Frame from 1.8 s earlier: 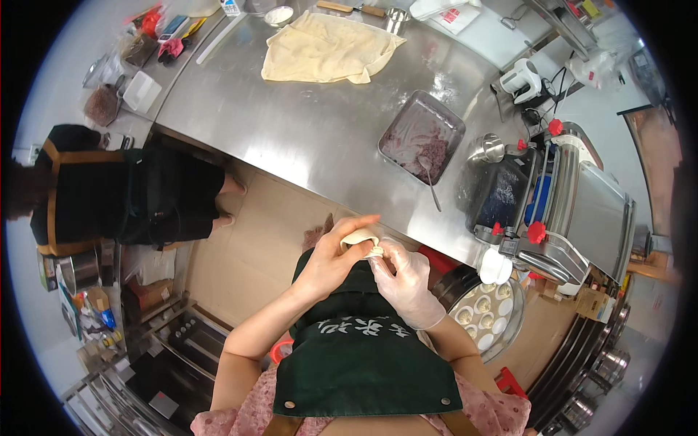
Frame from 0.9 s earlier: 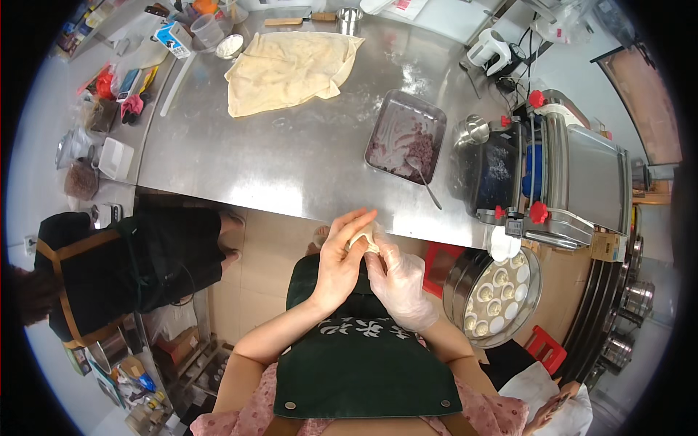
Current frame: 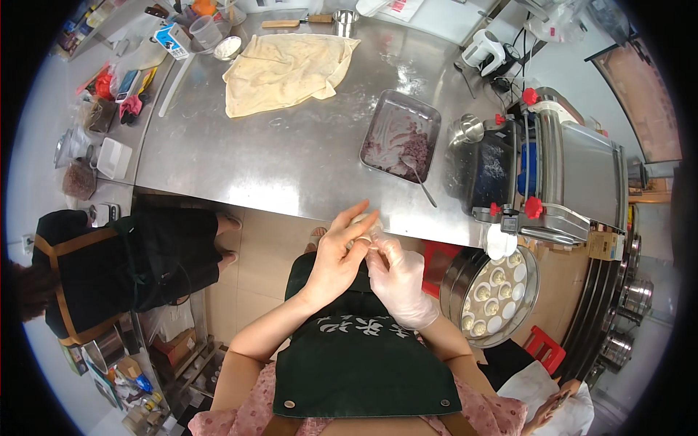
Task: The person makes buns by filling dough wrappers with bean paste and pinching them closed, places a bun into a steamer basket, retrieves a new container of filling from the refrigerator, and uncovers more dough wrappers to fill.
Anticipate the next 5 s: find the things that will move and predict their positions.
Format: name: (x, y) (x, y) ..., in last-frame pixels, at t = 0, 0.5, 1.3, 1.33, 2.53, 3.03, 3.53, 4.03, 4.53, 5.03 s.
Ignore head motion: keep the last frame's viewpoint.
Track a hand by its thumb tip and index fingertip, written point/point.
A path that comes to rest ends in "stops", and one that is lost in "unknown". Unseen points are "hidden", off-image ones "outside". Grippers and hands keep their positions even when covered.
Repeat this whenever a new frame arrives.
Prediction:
pleated white bun: (365, 231) (364, 235) (363, 240) (363, 240) (347, 217) (354, 230) (354, 268) (366, 235) (362, 249) (353, 233)
left hand: (364, 241)/(374, 215) (338, 216)/(367, 203) (336, 219)/(370, 219) (336, 220)/(370, 220) (318, 194)/(354, 198) (341, 191)/(374, 214) (389, 224)/(393, 261) (336, 200)/(387, 213) (366, 194)/(400, 236) (330, 195)/(384, 210)
right hand: (373, 248)/(377, 233) (374, 251)/(380, 240) (368, 250)/(377, 241) (368, 250)/(377, 241) (356, 220)/(362, 204) (371, 253)/(363, 233) (373, 275)/(349, 270) (366, 259)/(381, 223) (387, 268)/(366, 245) (362, 246)/(366, 224)

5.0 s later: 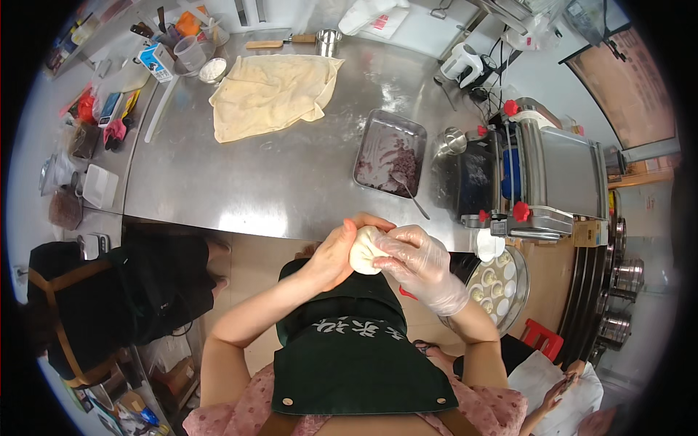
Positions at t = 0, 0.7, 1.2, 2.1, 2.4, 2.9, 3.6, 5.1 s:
pleated white bun: (368, 251) (321, 230) (327, 190) (334, 181) (336, 180) (338, 179) (362, 192) (497, 306)
left hand: (344, 216)/(391, 227) (308, 212)/(348, 228) (318, 210)/(319, 191) (312, 211)/(322, 193) (314, 207)/(322, 191) (313, 207)/(323, 191) (326, 202)/(339, 196) (493, 293)/(485, 291)
right hand: (377, 262)/(382, 242) (330, 255)/(328, 240) (325, 220)/(348, 197) (348, 210)/(344, 197) (352, 208)/(344, 196) (353, 209)/(339, 199) (359, 212)/(354, 201) (489, 318)/(486, 311)

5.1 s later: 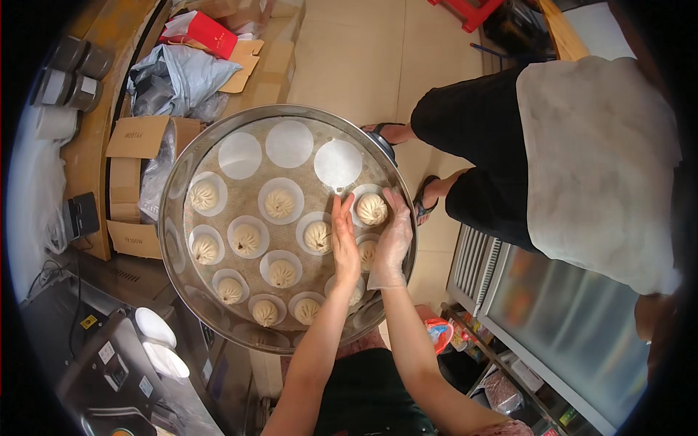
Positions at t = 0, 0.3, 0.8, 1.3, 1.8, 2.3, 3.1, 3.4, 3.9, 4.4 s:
pleated white bun: (372, 208) (370, 225) (370, 225) (370, 225) (370, 225) hidden hidden hidden hidden hidden
nearly empty metal filling tray: (163, 381) (163, 381) (163, 381) (163, 381) (163, 381) (163, 381) (174, 387) (162, 403) (159, 414) (158, 415)
long metal spoon: (191, 399) (191, 399) (191, 399) (191, 399) (191, 399) (191, 399) (165, 400) (148, 402) (149, 422) outside
left hand: (335, 217)/(337, 195) (329, 231)/(334, 207) (302, 389)/(306, 377) (273, 435)/(271, 428) outside outside (205, 414)/(198, 401) (201, 430)/(185, 418) outside/(182, 429) outside/(182, 429)
right hand: (405, 205)/(388, 191) (397, 225)/(396, 206) (344, 377)/(340, 370) outside outside outside (183, 412)/(167, 404) (163, 411)/(150, 405) (164, 431)/(153, 427) outside

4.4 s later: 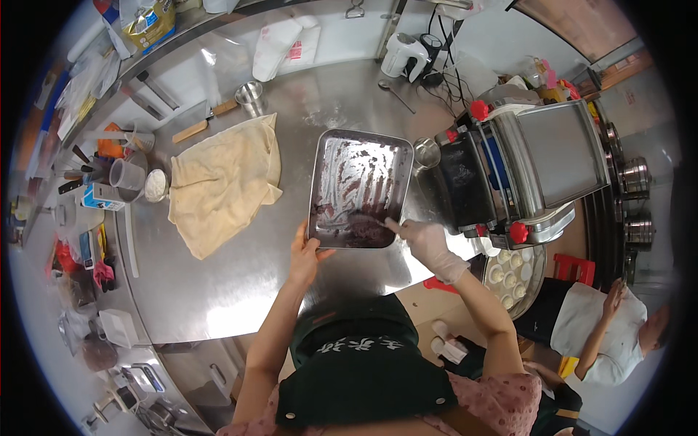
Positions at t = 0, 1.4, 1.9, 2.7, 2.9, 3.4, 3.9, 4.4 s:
nearly empty metal filling tray: (360, 190) (376, 191) (380, 184) (363, 180) (364, 180) (366, 177) (352, 175) (346, 179)
long metal spoon: (382, 223) (359, 224) (360, 217) (393, 202) (392, 215) (412, 178) (389, 212) (386, 220)
left hand: (317, 241)/(311, 218) (324, 238)/(322, 208) (325, 235)/(323, 202) (317, 232)/(311, 203) (316, 234)/(310, 207) (317, 233)/(308, 207) (324, 237)/(309, 213) (321, 240)/(308, 217)
right hand: (410, 226)/(391, 214) (386, 228)/(374, 216) (387, 224)/(373, 207) (419, 211)/(399, 197) (423, 218)/(405, 206) (426, 208)/(410, 189) (401, 247)/(394, 224) (407, 247)/(392, 223)

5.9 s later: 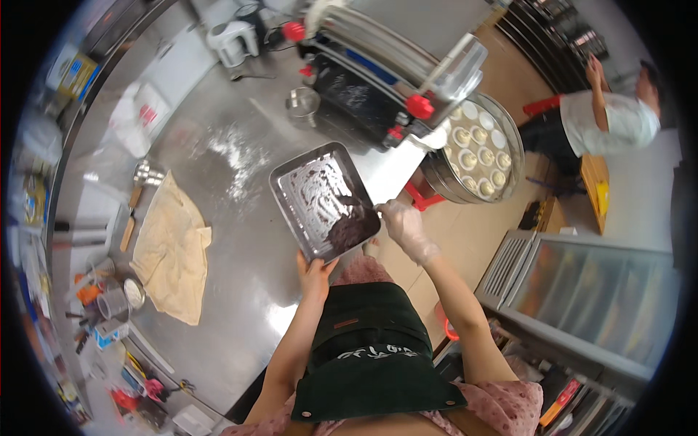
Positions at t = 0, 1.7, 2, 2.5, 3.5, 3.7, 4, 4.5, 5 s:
nearly empty metal filling tray: (325, 203) (567, 163) (569, 160) (569, 155) (591, 156) stops
long metal spoon: (366, 205) (552, 186) (555, 178) (554, 169) hidden hidden hidden hidden hidden
glass refrigerator door: (594, 303) (633, 261) (635, 253) (645, 253) (615, 312) hidden hidden hidden hidden
full metal tray of bean paste: hidden hidden hidden hidden (621, 304) (611, 310) (606, 316) (610, 314) (611, 309)
left hand: (324, 262)/(305, 242) (551, 158)/(548, 152) (557, 151)/(556, 149) (558, 144)/(557, 148) (618, 299)/(612, 304) (615, 303)/(611, 307) (611, 311)/(608, 313) (619, 305)/(612, 314) (620, 300)/(613, 307)
right hand: (389, 217)/(383, 211) (611, 233)/(615, 230) (613, 232)/(613, 233) (614, 230)/(615, 232) (614, 209)/(607, 216) unknown

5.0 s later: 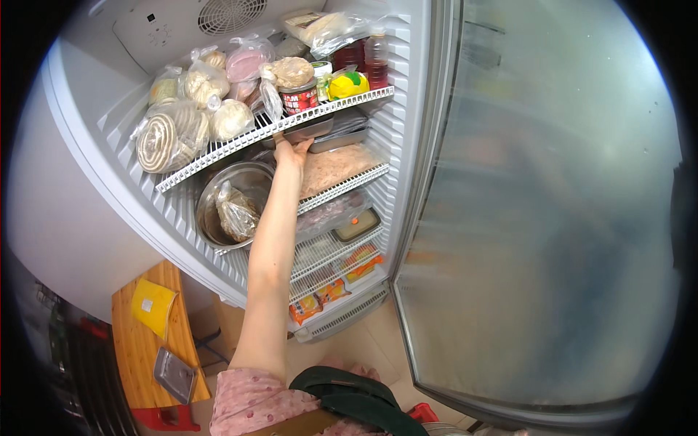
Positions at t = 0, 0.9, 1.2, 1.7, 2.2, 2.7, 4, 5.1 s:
long metal spoon: hidden hidden (183, 379) (183, 379) (205, 370) (195, 369) (508, 344) (555, 417)
glass refrigerator door: hidden (524, 267) (427, 308) (289, 311) (264, 316) (264, 316) (264, 316) hidden
full metal tray of bean paste: (302, 131) (300, 318) (224, 375) outside outside (201, 422) (502, 318) (571, 398)
left hand: (271, 124)/(284, 125) (257, 345)/(279, 326) (206, 408)/(214, 387) outside outside outside (471, 305)/(471, 302) (567, 380)/(563, 382)

